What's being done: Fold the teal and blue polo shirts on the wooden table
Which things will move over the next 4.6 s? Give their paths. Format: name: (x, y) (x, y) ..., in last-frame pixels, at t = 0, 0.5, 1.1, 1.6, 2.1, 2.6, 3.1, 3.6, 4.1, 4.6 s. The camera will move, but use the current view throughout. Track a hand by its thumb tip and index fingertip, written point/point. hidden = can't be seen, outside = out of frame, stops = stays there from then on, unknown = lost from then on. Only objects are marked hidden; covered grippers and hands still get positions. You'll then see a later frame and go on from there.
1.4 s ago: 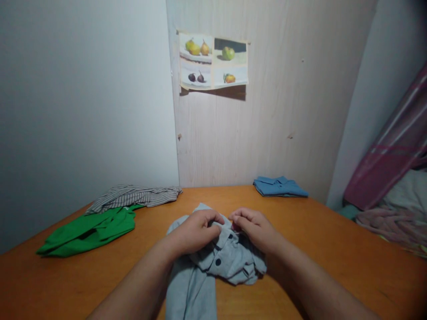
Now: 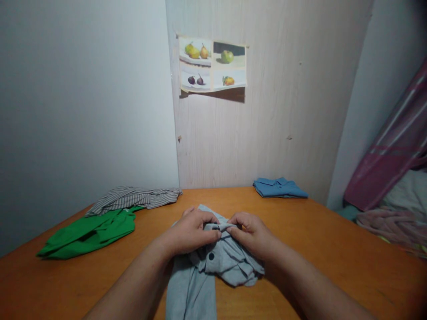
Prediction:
light grey polo shirt: (208, 262) (208, 262) (210, 262) (210, 262) (210, 255) (210, 244) (212, 244) (206, 245) (209, 242) (211, 243)
left hand: (219, 233)/(219, 234) (211, 225)/(211, 223) (222, 231)/(223, 229) (217, 233)/(215, 236) (210, 216)/(204, 222) (193, 200)/(191, 205) (189, 199)/(188, 202) (185, 202)/(183, 204) stops
right hand: (229, 229)/(230, 233) (236, 234)/(233, 233) (233, 231)/(232, 229) (236, 231)/(226, 229) (235, 215)/(236, 220) (242, 212)/(242, 213) (251, 200)/(247, 205) (244, 208)/(245, 213) (249, 214)/(247, 210) (251, 206)/(247, 206)

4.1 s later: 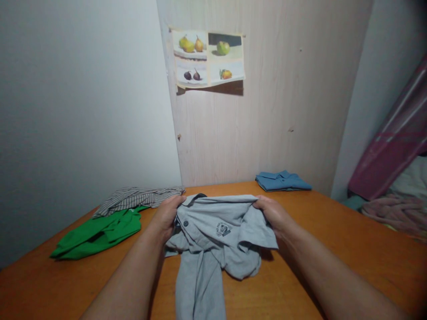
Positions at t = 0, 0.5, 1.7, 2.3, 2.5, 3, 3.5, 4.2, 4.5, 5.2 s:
light grey polo shirt: (213, 238) (216, 239) (215, 239) (215, 238) (216, 238) (216, 239) (216, 238) (216, 237) (216, 239) (218, 257)
left hand: (188, 199)/(186, 202) (188, 198)/(186, 202) (188, 200)/(187, 202) (190, 201)/(188, 205) (192, 202)/(190, 205) (194, 201)/(191, 206) (193, 202)/(191, 206) (191, 202)/(189, 206) (192, 202)/(188, 208) (210, 206)/(200, 217)

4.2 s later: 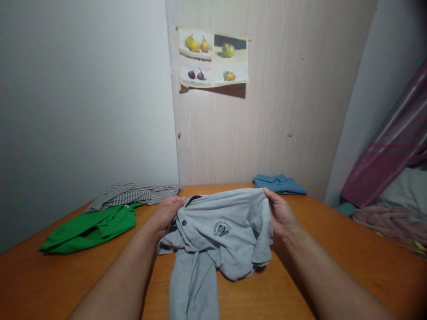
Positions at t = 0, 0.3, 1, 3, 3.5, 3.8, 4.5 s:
light grey polo shirt: (212, 236) (212, 238) (214, 256) (176, 276) (182, 285) (231, 196) (207, 261)
left hand: (189, 200)/(187, 204) (190, 201)/(185, 207) (208, 205)/(197, 216) (115, 219)/(104, 228) (118, 231)/(115, 231) (155, 173)/(157, 175) (121, 235)/(115, 238)
right hand: (261, 191)/(254, 192) (256, 194)/(255, 196) (239, 208)/(239, 213) (224, 248)/(223, 251) (207, 233)/(209, 235) (273, 176)/(269, 177) unknown

